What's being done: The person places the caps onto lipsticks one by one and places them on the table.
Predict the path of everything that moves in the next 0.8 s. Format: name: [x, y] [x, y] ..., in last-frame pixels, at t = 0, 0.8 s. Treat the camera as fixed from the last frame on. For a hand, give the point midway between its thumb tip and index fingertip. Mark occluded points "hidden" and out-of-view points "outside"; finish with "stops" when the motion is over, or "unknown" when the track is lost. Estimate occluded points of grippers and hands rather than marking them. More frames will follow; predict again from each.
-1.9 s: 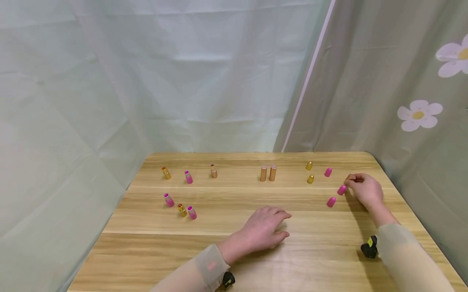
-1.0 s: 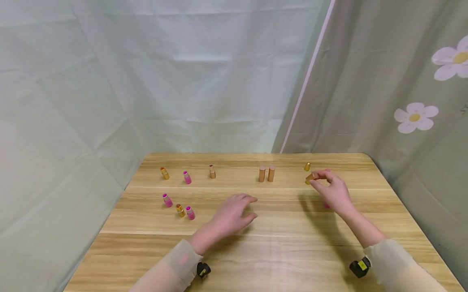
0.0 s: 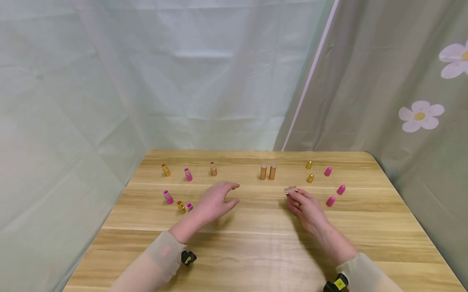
left hand: [231, 193] [205, 166]

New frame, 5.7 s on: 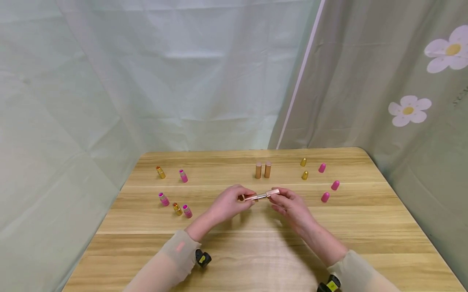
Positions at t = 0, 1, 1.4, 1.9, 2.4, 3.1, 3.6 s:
rose-gold lipstick cap: [272, 193] [265, 194] [262, 194] [255, 181] [248, 172] stops
rose-gold lipstick base: [252, 198] [251, 199] [252, 199] [251, 185] [248, 178] stops
left hand: [248, 200] [250, 201] [251, 200] [245, 186] [239, 175] [239, 173] [232, 165]
right hand: [264, 193] [258, 196] [257, 195] [267, 190] [274, 195] [275, 198] [286, 192]

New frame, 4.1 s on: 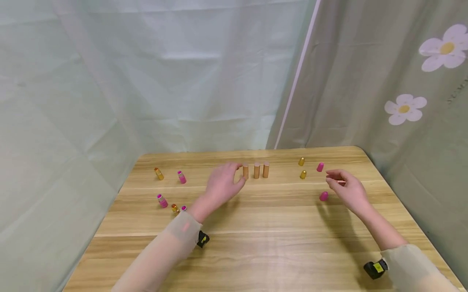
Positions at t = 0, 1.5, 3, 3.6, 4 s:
pink lipstick cap: hidden [333, 184] [314, 177] [294, 187] [291, 189]
left hand: [236, 172] [278, 220] [250, 212] [237, 211] [206, 201]
right hand: [320, 176] [326, 183] [306, 178] [287, 187] [283, 189]

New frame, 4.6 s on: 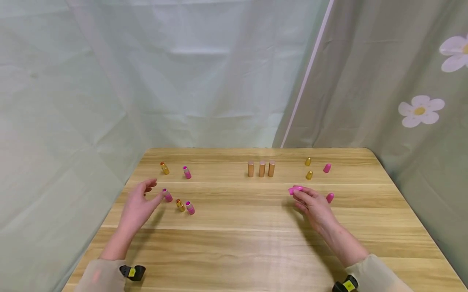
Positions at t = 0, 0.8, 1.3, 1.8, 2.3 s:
pink lipstick base: [167, 195] [167, 195] [165, 194] [170, 184] [203, 181]
left hand: [151, 186] [160, 200] [158, 199] [162, 188] [192, 186]

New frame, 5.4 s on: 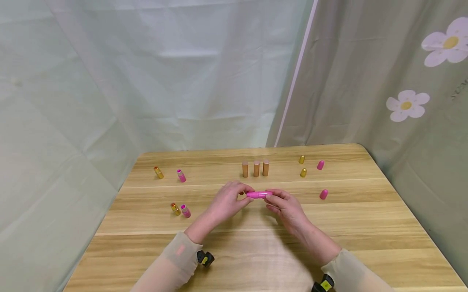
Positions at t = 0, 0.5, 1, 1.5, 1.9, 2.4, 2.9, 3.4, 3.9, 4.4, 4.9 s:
pink lipstick cap: [264, 195] [263, 195] [263, 196] [258, 195] [243, 184] [234, 170] stops
pink lipstick base: [252, 195] [252, 195] [252, 198] [251, 198] [241, 188] [234, 175] stops
left hand: [246, 197] [246, 198] [248, 201] [247, 200] [236, 188] [228, 176] [228, 173] [224, 161] [242, 175] [261, 199] [271, 218]
right hand: [259, 194] [258, 195] [258, 196] [255, 194] [266, 192] [275, 192] [275, 195] [283, 191] [319, 179] [330, 183] [318, 194]

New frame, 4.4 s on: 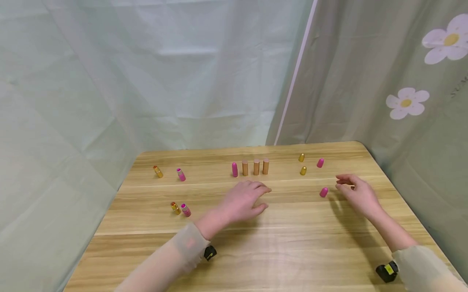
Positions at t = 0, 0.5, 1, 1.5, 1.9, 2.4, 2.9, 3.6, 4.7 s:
pink lipstick cap: [323, 192] [324, 191] [324, 191] [324, 190] [320, 186] [309, 186] [305, 187] [304, 188] [305, 190]
left hand: [261, 198] [271, 216] [270, 219] [268, 218] [259, 210] [238, 200] [189, 170] [168, 174] [172, 176]
right hand: [330, 181] [318, 192] [316, 192] [316, 191] [312, 186] [300, 185] [297, 185] [296, 189] [297, 191]

